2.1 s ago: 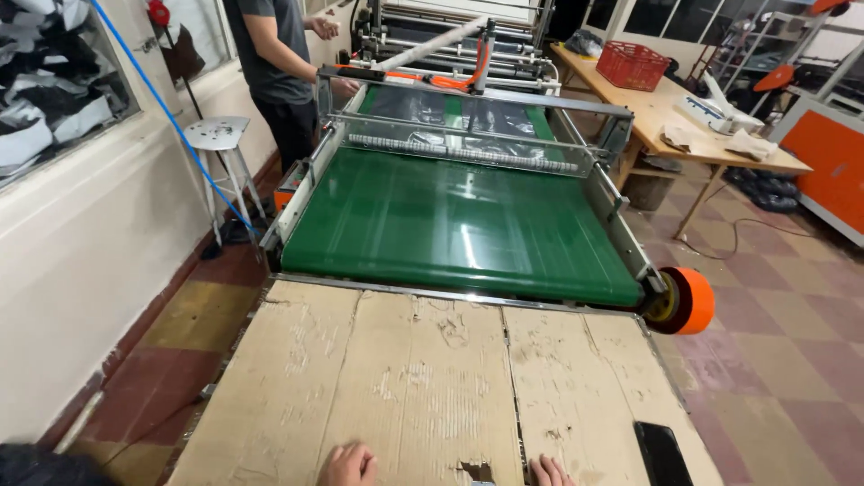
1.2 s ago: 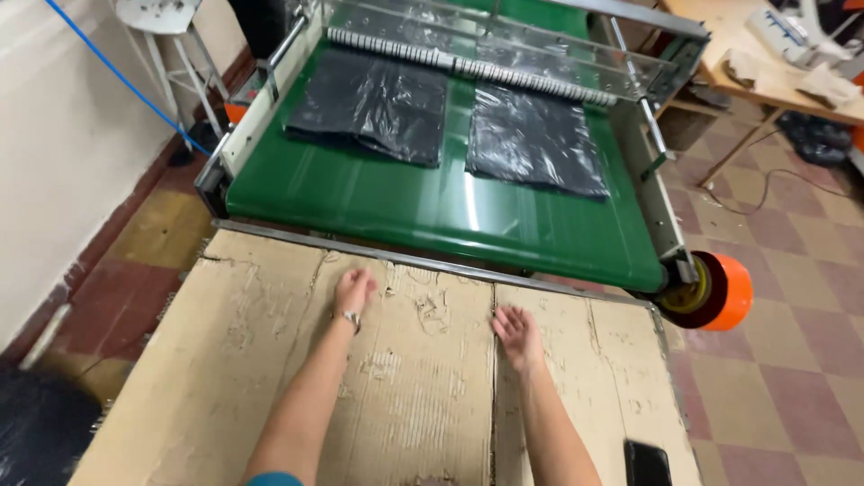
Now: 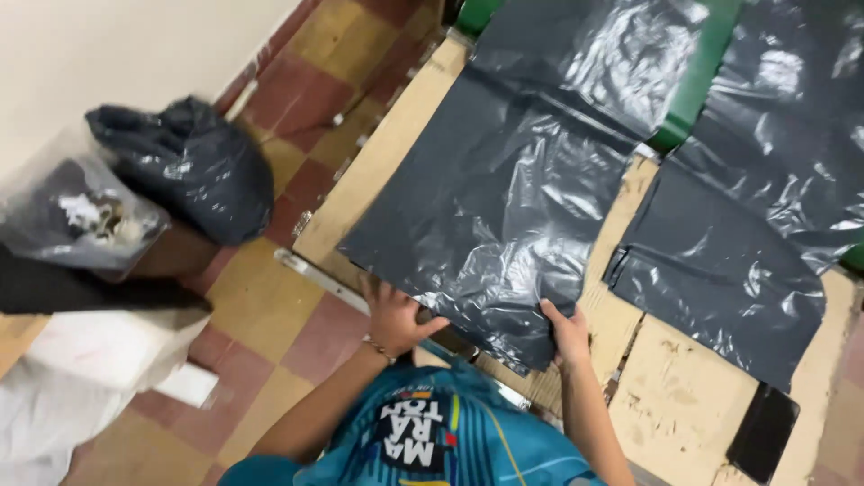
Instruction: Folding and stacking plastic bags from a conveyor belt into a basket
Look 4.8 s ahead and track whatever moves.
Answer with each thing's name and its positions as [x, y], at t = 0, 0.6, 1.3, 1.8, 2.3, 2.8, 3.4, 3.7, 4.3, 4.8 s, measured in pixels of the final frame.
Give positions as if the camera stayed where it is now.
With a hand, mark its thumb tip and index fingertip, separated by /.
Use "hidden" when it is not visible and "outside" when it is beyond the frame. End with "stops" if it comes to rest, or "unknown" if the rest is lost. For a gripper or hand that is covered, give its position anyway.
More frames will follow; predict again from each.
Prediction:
stack of black plastic bags: [506, 175] [444, 203] [426, 198] [452, 191] [464, 201] [472, 206] [477, 205] [480, 207] [489, 205] [488, 202]
left hand: [441, 319]/[420, 288] [370, 285]/[360, 276] [383, 263]/[383, 259] [398, 278]/[396, 275] [404, 271]/[399, 261] [396, 261]/[398, 257] [397, 253]/[398, 251] [398, 256]/[400, 253] [394, 254]/[395, 252] [398, 289]/[391, 267]
right hand: [541, 297]/[550, 295] [401, 270]/[392, 250] [395, 258]/[400, 259] [395, 252]/[407, 250] [406, 257]/[412, 258] [407, 258]/[414, 259] [409, 258]/[405, 257] [407, 251]/[406, 252] [407, 253]/[408, 255] [413, 247]/[413, 250]

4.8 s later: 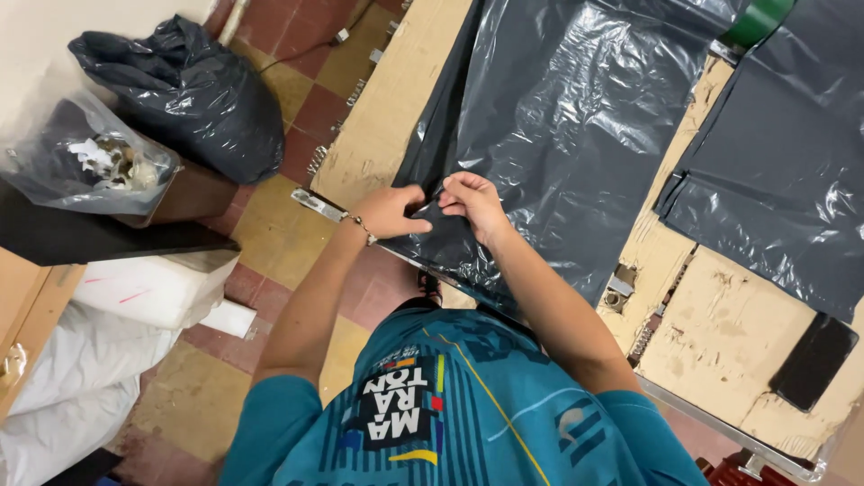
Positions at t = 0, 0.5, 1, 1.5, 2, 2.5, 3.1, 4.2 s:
stack of black plastic bags: [574, 128] [554, 134] [546, 143] [552, 146] [556, 145] [558, 147] [580, 137] [556, 156]
left hand: [431, 228]/[421, 204] [401, 221]/[407, 226] [400, 225]/[383, 228] [391, 224]/[397, 233] [429, 257]/[422, 220] [461, 296]/[462, 238] [453, 212]/[463, 209] [474, 49]/[453, 54]
right hand: [444, 181]/[443, 184] [426, 173]/[426, 136] [429, 171]/[430, 135] [427, 177]/[429, 136] [575, 253]/[628, 256] [603, 227]/[606, 225] [507, 268]/[563, 219] [675, 84]/[693, 66]

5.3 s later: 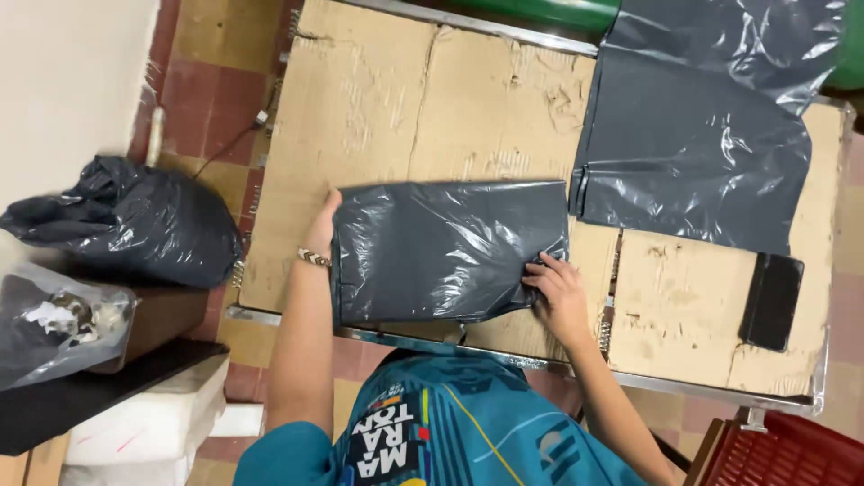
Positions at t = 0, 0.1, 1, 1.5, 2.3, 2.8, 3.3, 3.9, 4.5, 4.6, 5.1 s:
stack of black plastic bags: [450, 251] [445, 252] [468, 260] [484, 251] [414, 227] stops
stack of black plastic bags: [702, 121] [702, 121] [702, 121] [702, 121] [769, 74] [774, 87] [738, 264] [643, 179] [657, 169] [674, 198] [665, 223]
left hand: [339, 188]/[328, 180] [343, 203]/[330, 188] [449, 277]/[438, 278] [434, 217]/[416, 216] [610, 189]/[615, 180] [615, 214]/[617, 207] [617, 226]/[626, 206] [532, 119]/[519, 98] [604, 130]/[637, 135] [555, 126]/[611, 141] [583, 282]/[571, 241]
right hand: [534, 296]/[526, 283] [527, 315]/[522, 277] [437, 346]/[435, 325] [527, 295]/[510, 304] [777, 178]/[823, 157] [764, 197]/[773, 193] outside/[831, 291] [739, 113]/[764, 101] [767, 86]/[784, 54] [793, 169]/[803, 152] [691, 297]/[686, 258]

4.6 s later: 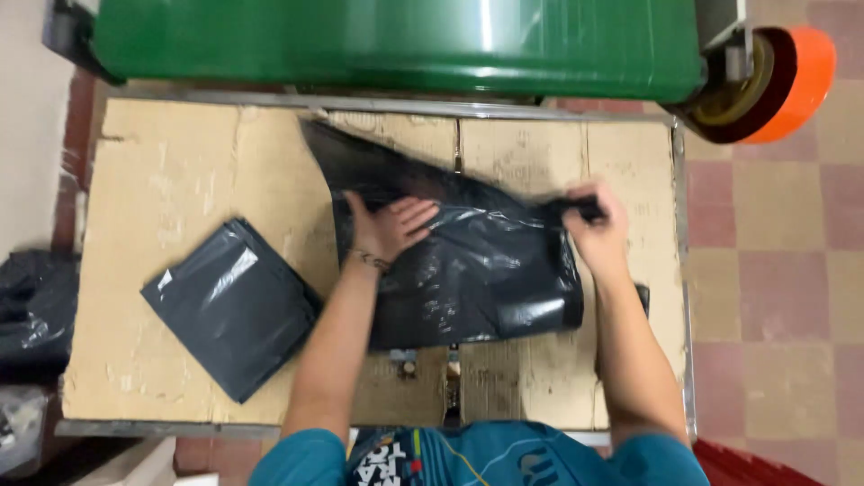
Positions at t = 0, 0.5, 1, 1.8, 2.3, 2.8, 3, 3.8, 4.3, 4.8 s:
stack of black plastic bags: [229, 308] [229, 308] [229, 308] [229, 308] [229, 308] [229, 308] [229, 308] [229, 308] [243, 316] [210, 390]
stack of black plastic bags: [452, 257] [446, 280] [489, 312] [505, 322] [464, 370] [479, 373] [475, 372] [223, 307] [237, 307] [217, 392]
left hand: [349, 192]/[414, 197] [401, 345]/[383, 305] [469, 288]/[474, 296] [462, 289]/[446, 261] [439, 321]/[432, 292] [437, 323]/[434, 314] [443, 321]/[437, 301] [154, 276]/[134, 272] [201, 284]/[176, 260] [187, 394]/[182, 365]
right hand: [566, 211]/[567, 194] [505, 348]/[490, 310] [497, 388]/[493, 397] [516, 370]/[514, 357] [466, 411]/[476, 407] [503, 408]/[507, 405] [492, 413]/[500, 413] [264, 344]/[279, 326] [184, 396]/[185, 352] [232, 429]/[278, 329]

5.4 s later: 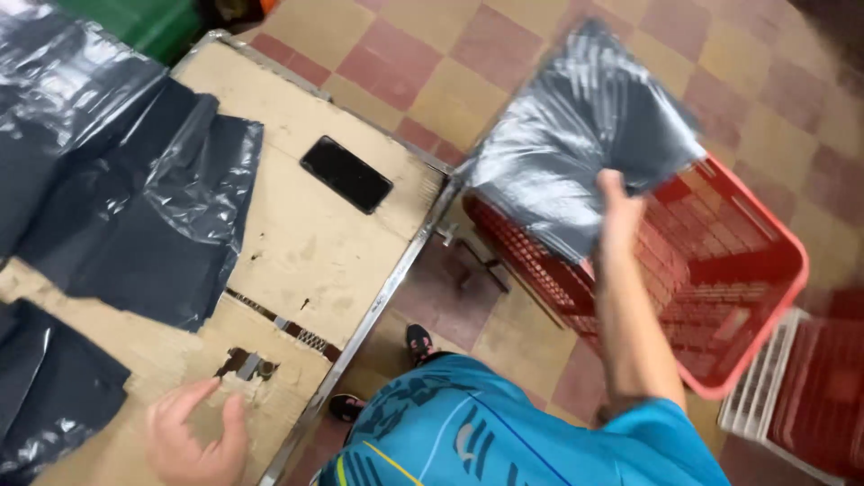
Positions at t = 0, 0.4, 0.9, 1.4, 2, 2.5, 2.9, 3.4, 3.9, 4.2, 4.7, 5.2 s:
stack of black plastic bags: [581, 151] [572, 191] hidden hidden hidden hidden hidden hidden hidden hidden hidden hidden
stack of black plastic bags: [587, 142] [571, 190] hidden hidden hidden hidden hidden hidden hidden hidden hidden hidden
stack of black plastic bags: [47, 371] [47, 371] [47, 371] outside outside outside outside outside outside outside outside outside
left hand: [235, 389]/[212, 383] [239, 404]/[230, 402] outside [21, 447]/[11, 446] [76, 484]/[4, 473] outside outside outside outside outside outside outside
right hand: [605, 171]/[612, 169] [575, 178]/[572, 165] [93, 320]/[106, 305] [40, 331]/[68, 295] outside/[27, 345] [38, 392]/[44, 342] [206, 463]/[188, 485] outside outside [181, 417]/[205, 377] outside/[90, 470] outside/[228, 484]

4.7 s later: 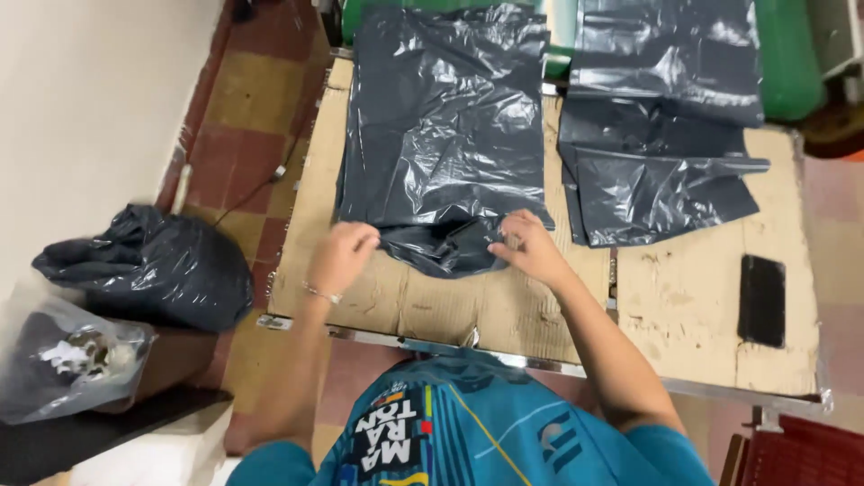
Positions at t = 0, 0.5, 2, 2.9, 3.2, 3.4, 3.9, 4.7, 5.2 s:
stack of black plastic bags: [448, 135] [450, 164] [465, 119] [458, 141] [449, 157] [452, 153] [448, 155] [442, 160] [448, 187]
left hand: [378, 240]/[376, 238] [352, 274]/[347, 275] [343, 158]/[349, 162] [351, 201]/[349, 212] [355, 229]/[348, 237] [367, 218]/[351, 224] [359, 245]/[349, 258] [447, 180]/[444, 155] [349, 137]/[371, 153]
right hand: [490, 248]/[506, 239] [470, 335]/[484, 329] [542, 225]/[548, 230] [545, 247]/[553, 249] [566, 264]/[572, 258] [442, 280]/[431, 255] [414, 202]/[397, 168] [497, 96]/[523, 81] [528, 191]/[530, 192]

